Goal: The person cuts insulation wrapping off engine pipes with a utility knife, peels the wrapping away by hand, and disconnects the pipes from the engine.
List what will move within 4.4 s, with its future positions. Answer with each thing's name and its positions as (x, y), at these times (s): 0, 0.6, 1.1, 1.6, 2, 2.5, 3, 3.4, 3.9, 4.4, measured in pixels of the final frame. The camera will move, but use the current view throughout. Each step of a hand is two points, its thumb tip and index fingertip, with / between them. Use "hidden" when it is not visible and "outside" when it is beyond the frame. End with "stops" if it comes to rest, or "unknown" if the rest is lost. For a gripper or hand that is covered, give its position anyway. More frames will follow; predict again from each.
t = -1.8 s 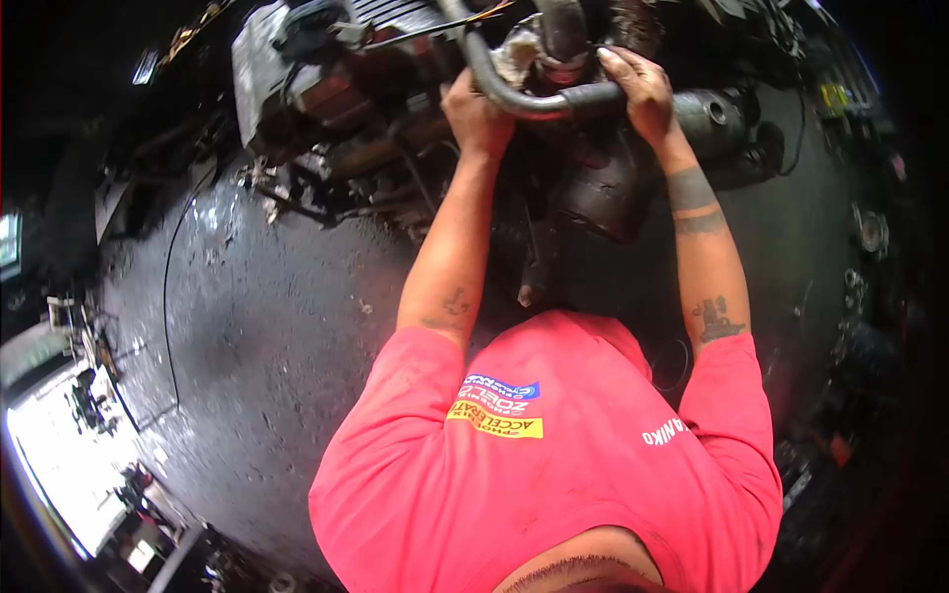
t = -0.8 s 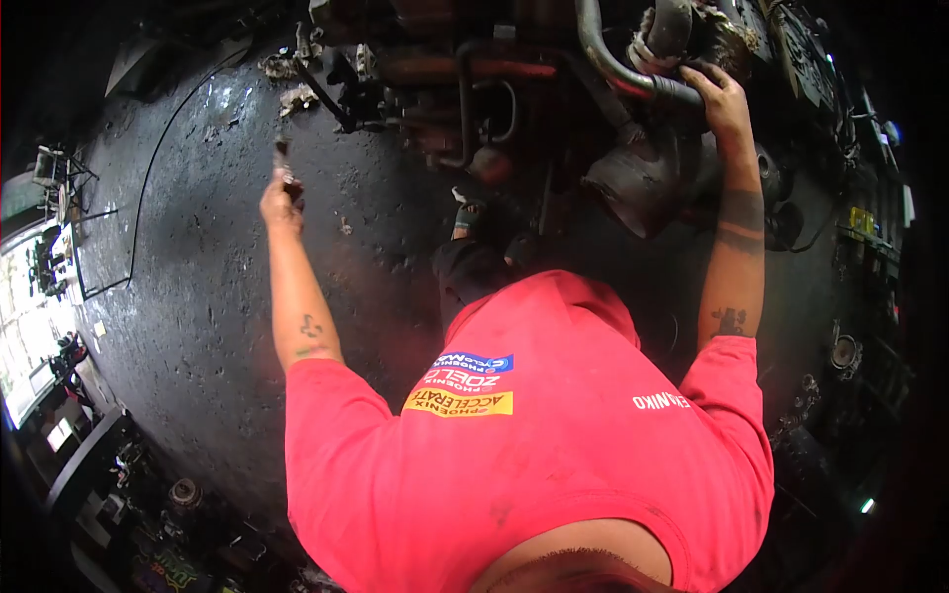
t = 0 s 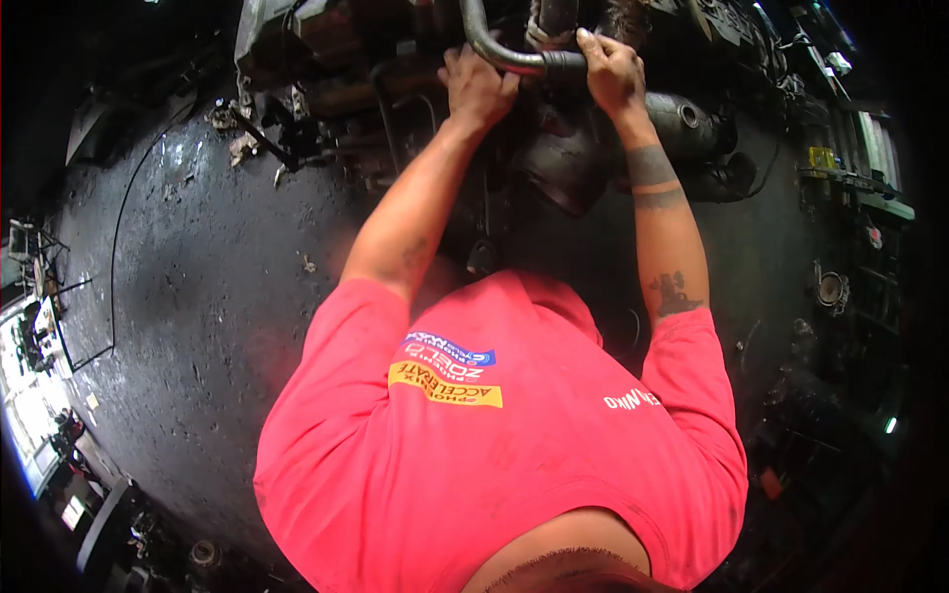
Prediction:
left hand: (523, 67)/(495, 31) (519, 25)/outside (518, 18)/outside (526, 5)/outside (524, 55)/(511, 42) (541, 87)/(544, 72) (571, 100)/(551, 71) (557, 91)/(560, 78) (531, 114)/(528, 112) (550, 114)/(533, 106)
right hand: (580, 26)/(588, 50) (588, 37)/(584, 32) (586, 31)/(592, 41) (578, 28)/(586, 54) (586, 22)/(590, 52) (601, 23)/(586, 52) (586, 42)/(571, 40) (579, 28)/(573, 34) (601, 29)/(591, 41) (593, 30)/(580, 47)

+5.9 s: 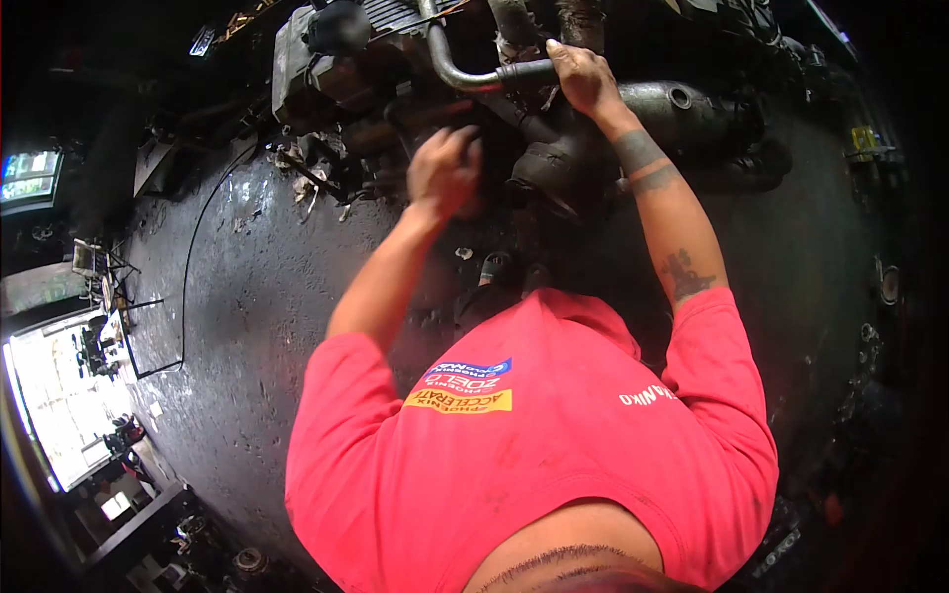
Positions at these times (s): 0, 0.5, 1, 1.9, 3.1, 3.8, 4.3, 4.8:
left hand: (476, 138)/(473, 126) (544, 101)/(529, 83) (557, 95)/(550, 79) (532, 128)/(526, 121) (493, 118)/(478, 93) (531, 87)/(507, 66) (535, 86)/(533, 80) (547, 97)/(542, 84)
right hand: (552, 40)/(554, 54) (556, 37)/(558, 51) (553, 41)/(551, 28) (554, 33)/(551, 29) (560, 39)/(563, 57) (560, 45)/(565, 59) (563, 40)/(565, 58) (539, 47)/(556, 57)

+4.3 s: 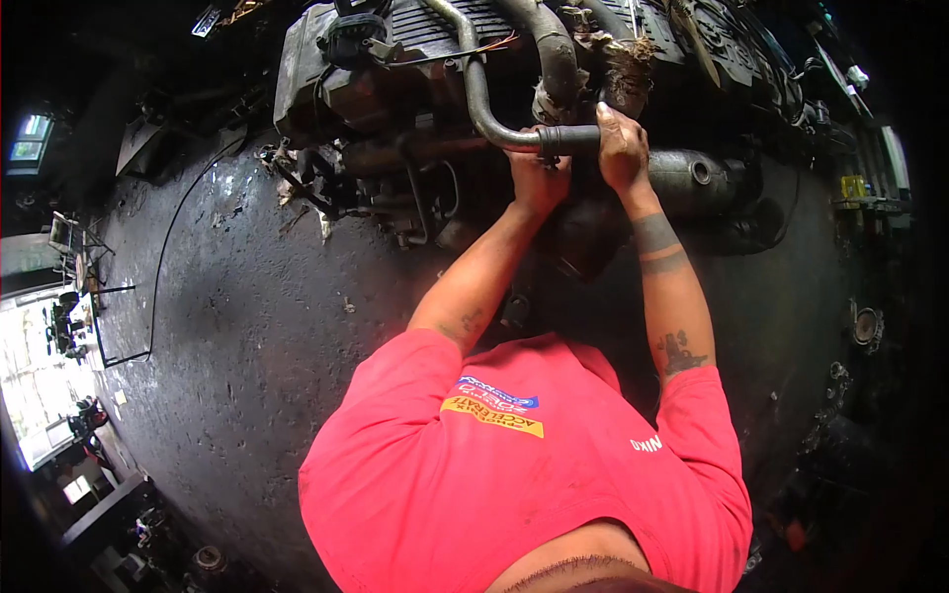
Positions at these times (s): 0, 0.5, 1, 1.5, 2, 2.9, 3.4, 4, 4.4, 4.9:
left hand: (563, 142)/(562, 136) (573, 156)/(570, 141) (543, 140)/(539, 124) (561, 120)/(546, 74) (560, 120)/(546, 93) (549, 117)/(536, 99) (542, 107)/(529, 103) (546, 103)/(527, 113) (529, 109)/(519, 105) (515, 87)/(513, 77)
right hand: (605, 103)/(601, 119) (577, 103)/(589, 113) (596, 107)/(599, 96) (591, 74)/(588, 66) (580, 87)/(589, 55) (590, 87)/(603, 64) (585, 87)/(603, 57) (579, 86)/(605, 64) (579, 81)/(611, 55) (580, 80)/(611, 57)

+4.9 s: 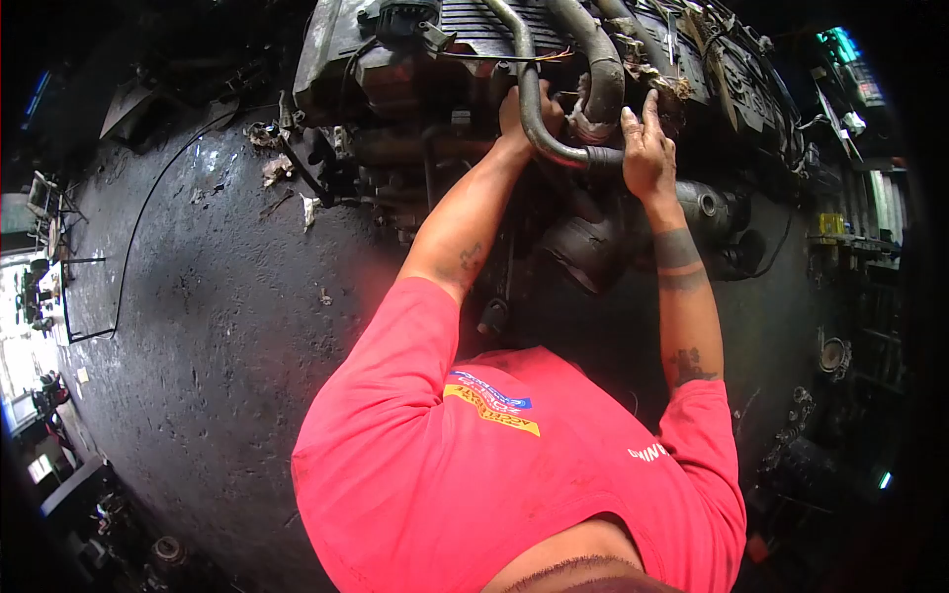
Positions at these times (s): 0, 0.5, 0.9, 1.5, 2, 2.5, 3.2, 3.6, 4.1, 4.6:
ragged off-white insulation wrap: (586, 123) (587, 122) (590, 125) (591, 127) (587, 127) (484, 165) (278, 192) stops
left hand: (551, 98)/(548, 88) (583, 103)/(568, 78) (577, 106)/(572, 95) (574, 98)/(572, 98) (574, 115)/(563, 110) (480, 164)/(485, 174) (308, 173)/(303, 181) (568, 140)/(555, 105) (578, 145)/(587, 111) (586, 143)/(581, 131)

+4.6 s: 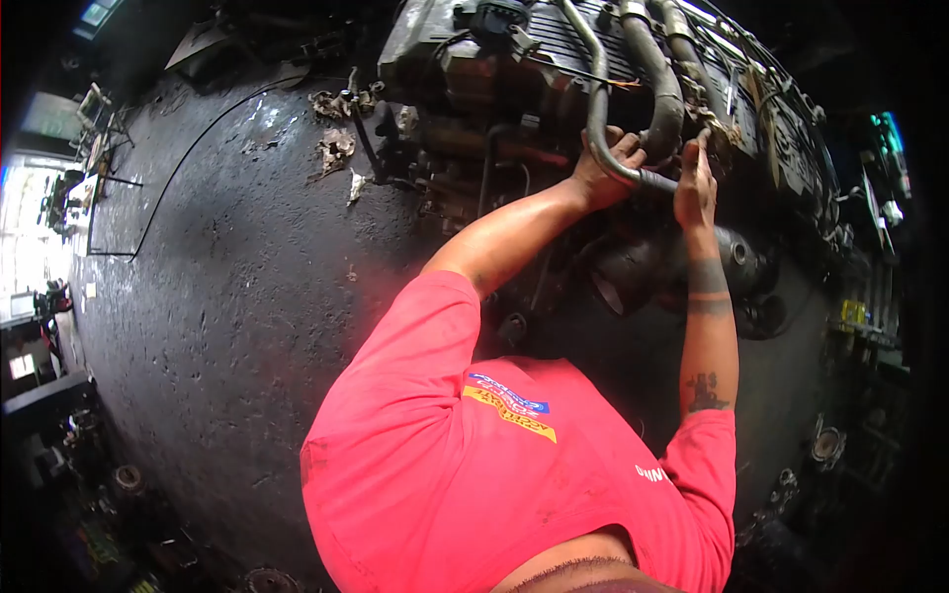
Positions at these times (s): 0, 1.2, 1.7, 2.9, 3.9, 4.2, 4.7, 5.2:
left hand: (639, 172)/(637, 159) (627, 187)/(629, 170) (580, 203)/(568, 204) (612, 178)/(614, 147) (631, 138)/(617, 141) (630, 156)/(615, 163) (632, 190)/(626, 191) (623, 178)/(614, 173)

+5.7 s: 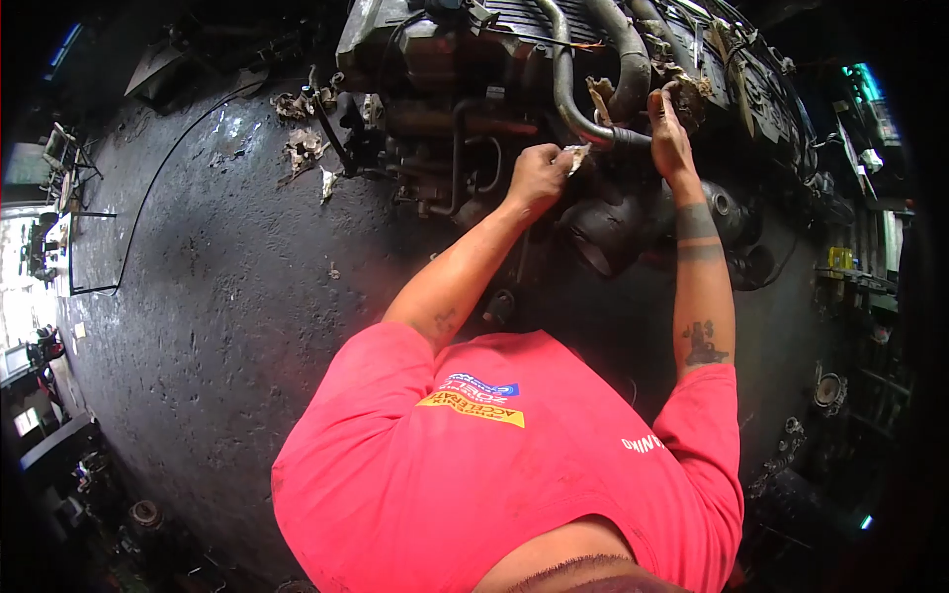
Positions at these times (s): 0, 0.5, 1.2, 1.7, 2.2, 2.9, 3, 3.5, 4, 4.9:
small white insulation scrap: (575, 157) (342, 153) (309, 182) (291, 199) (291, 199) (291, 199) (291, 199) hidden hidden hidden
left hand: (569, 149)/(565, 168) (335, 147)/(341, 153) (545, 146)/(542, 160) (544, 132)/(540, 142) (474, 168)/(471, 168) (519, 208)/(510, 203) (565, 185)/(556, 177) (580, 124)/(588, 106) (575, 106)/(572, 106) (574, 111)/(574, 109)
right hand: (654, 89)/(665, 84) (653, 92)/(669, 85) (655, 90)/(668, 84) (652, 89)/(669, 80) (649, 91)/(661, 79) (651, 88)/(670, 78) (651, 88)/(645, 82) (663, 99)/(670, 95) stops

